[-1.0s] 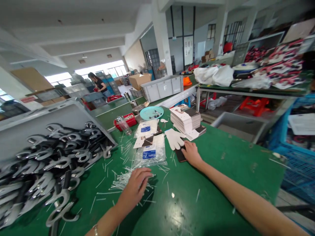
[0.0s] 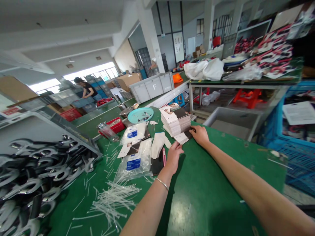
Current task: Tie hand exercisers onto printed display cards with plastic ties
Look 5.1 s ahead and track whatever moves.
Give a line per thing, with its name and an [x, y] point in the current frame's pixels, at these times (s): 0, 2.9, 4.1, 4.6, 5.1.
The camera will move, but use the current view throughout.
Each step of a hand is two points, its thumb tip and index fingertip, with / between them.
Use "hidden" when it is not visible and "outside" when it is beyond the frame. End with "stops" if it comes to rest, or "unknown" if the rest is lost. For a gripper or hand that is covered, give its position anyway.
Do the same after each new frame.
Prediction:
stack of printed display cards: [185, 136] hidden outside outside hidden

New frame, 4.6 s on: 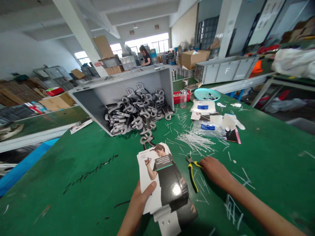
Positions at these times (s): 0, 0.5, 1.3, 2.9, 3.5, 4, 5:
stack of printed display cards: [162, 180] [166, 175] [166, 174] [177, 183] stops
printed display card: [163, 178] [163, 175] [161, 175] [135, 195] [139, 193] [139, 193] [143, 187]
white plastic zip tie: hidden hidden [179, 138] [141, 179] [136, 182] [136, 183] hidden
right hand: [200, 165]/[198, 166] [175, 143]/[176, 140] [179, 141]/[180, 142] [136, 186]/[135, 187] [137, 183]/[137, 184] [139, 181]/[135, 185] [185, 141]/[186, 142]

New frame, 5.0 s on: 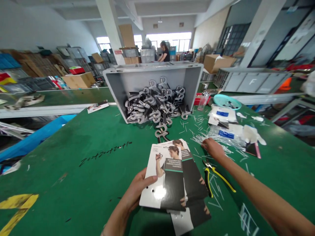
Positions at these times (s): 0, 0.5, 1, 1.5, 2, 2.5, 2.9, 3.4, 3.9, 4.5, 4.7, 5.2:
white plastic zip tie: hidden [204, 137] [203, 139] [173, 135] [175, 138] [158, 152] [152, 158] [152, 162] [149, 160] stops
left hand: [157, 176]/[159, 169] [142, 184]/[145, 178] [142, 176]/[145, 172] [145, 169]/[148, 166] [145, 167]/[148, 164] [145, 167]/[148, 164] [141, 166]/[148, 162] [149, 184]/[151, 186] [152, 172]/[154, 168] [137, 167]/[141, 164] [139, 165]/[141, 161] [151, 171]/[151, 163]
right hand: [203, 143]/[203, 144] [204, 137]/[204, 139] [201, 138]/[203, 138] [172, 138]/[173, 139] [171, 140]/[170, 135] [156, 154]/[154, 156] [151, 161]/[151, 164] [152, 159]/[151, 162] [151, 161]/[147, 157] [151, 170]/[150, 170] [151, 168]/[148, 170] [152, 163]/[147, 156]

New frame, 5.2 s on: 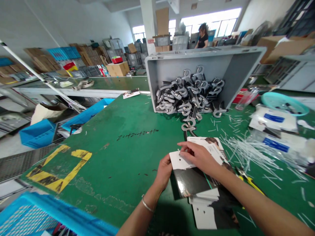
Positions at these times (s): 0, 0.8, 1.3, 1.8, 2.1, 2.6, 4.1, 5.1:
grey and black hand exerciser: [188, 128] [188, 128] [188, 128] [188, 128] [188, 128] [188, 128] [188, 128] [197, 134]
printed display card: [198, 172] [198, 172] [199, 172] [198, 172] [199, 172] [200, 172] [210, 170] [220, 178]
white plastic zip tie: [180, 152] [182, 152] [184, 152] [185, 155] [186, 157] [187, 161] [200, 179] [227, 192]
left hand: [180, 161]/[180, 153] [180, 162]/[181, 157] [178, 169]/[176, 166] [179, 165]/[183, 162] [178, 166]/[182, 160] [179, 163]/[176, 155] [194, 179]/[189, 177] [193, 144]/[192, 129]
right hand: [182, 153]/[178, 146] [183, 153]/[181, 154] [183, 151]/[181, 152] [183, 153]/[179, 153] [185, 155]/[179, 157] [182, 163]/[180, 159] [246, 155]/[243, 155] [216, 140]/[207, 149]

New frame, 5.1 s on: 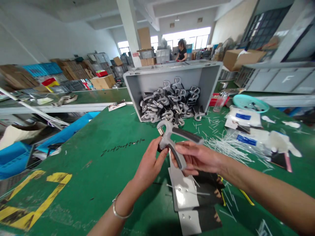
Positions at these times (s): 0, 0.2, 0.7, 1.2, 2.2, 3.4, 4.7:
grey and black hand exerciser: [173, 140] [180, 153] [194, 172] [193, 176] [190, 175] [189, 170] [188, 172]
white plastic zip tie: hidden hidden hidden [192, 161] [189, 164] [188, 167] hidden
left hand: [167, 151]/[165, 137] [171, 160]/[174, 153] [184, 171]/[187, 163] [191, 163]/[192, 162] [189, 164]/[191, 165] [193, 177]/[193, 181] [180, 184]/[182, 181]
right hand: [178, 146]/[174, 155] [195, 156]/[188, 159] [208, 177]/[205, 172] [194, 167]/[195, 171] [192, 171]/[192, 176] [191, 165]/[189, 164] [190, 184]/[191, 188]

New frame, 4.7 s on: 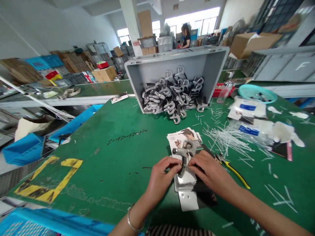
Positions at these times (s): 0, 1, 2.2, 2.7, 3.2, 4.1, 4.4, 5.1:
grey and black hand exerciser: [188, 158] [187, 156] [175, 156] hidden hidden [193, 153] [192, 152] [174, 141]
printed display card: [190, 162] [190, 162] [190, 162] hidden hidden [194, 156] [195, 156] [172, 142]
yellow and black cutting pliers: [229, 168] [229, 168] [222, 168] [248, 173] [239, 177] [207, 157] [210, 162] [199, 166]
white plastic zip tie: [185, 166] [183, 167] hidden hidden hidden [193, 170] [192, 170] [187, 166]
left hand: [180, 167]/[182, 164] [183, 167]/[182, 171] unknown
right hand: [189, 167]/[190, 171] [184, 169]/[184, 168] [228, 184]/[226, 164] [269, 191]/[248, 173] [248, 189]/[233, 181] [218, 161]/[210, 153] [216, 167]/[208, 164] [201, 174]/[198, 162]

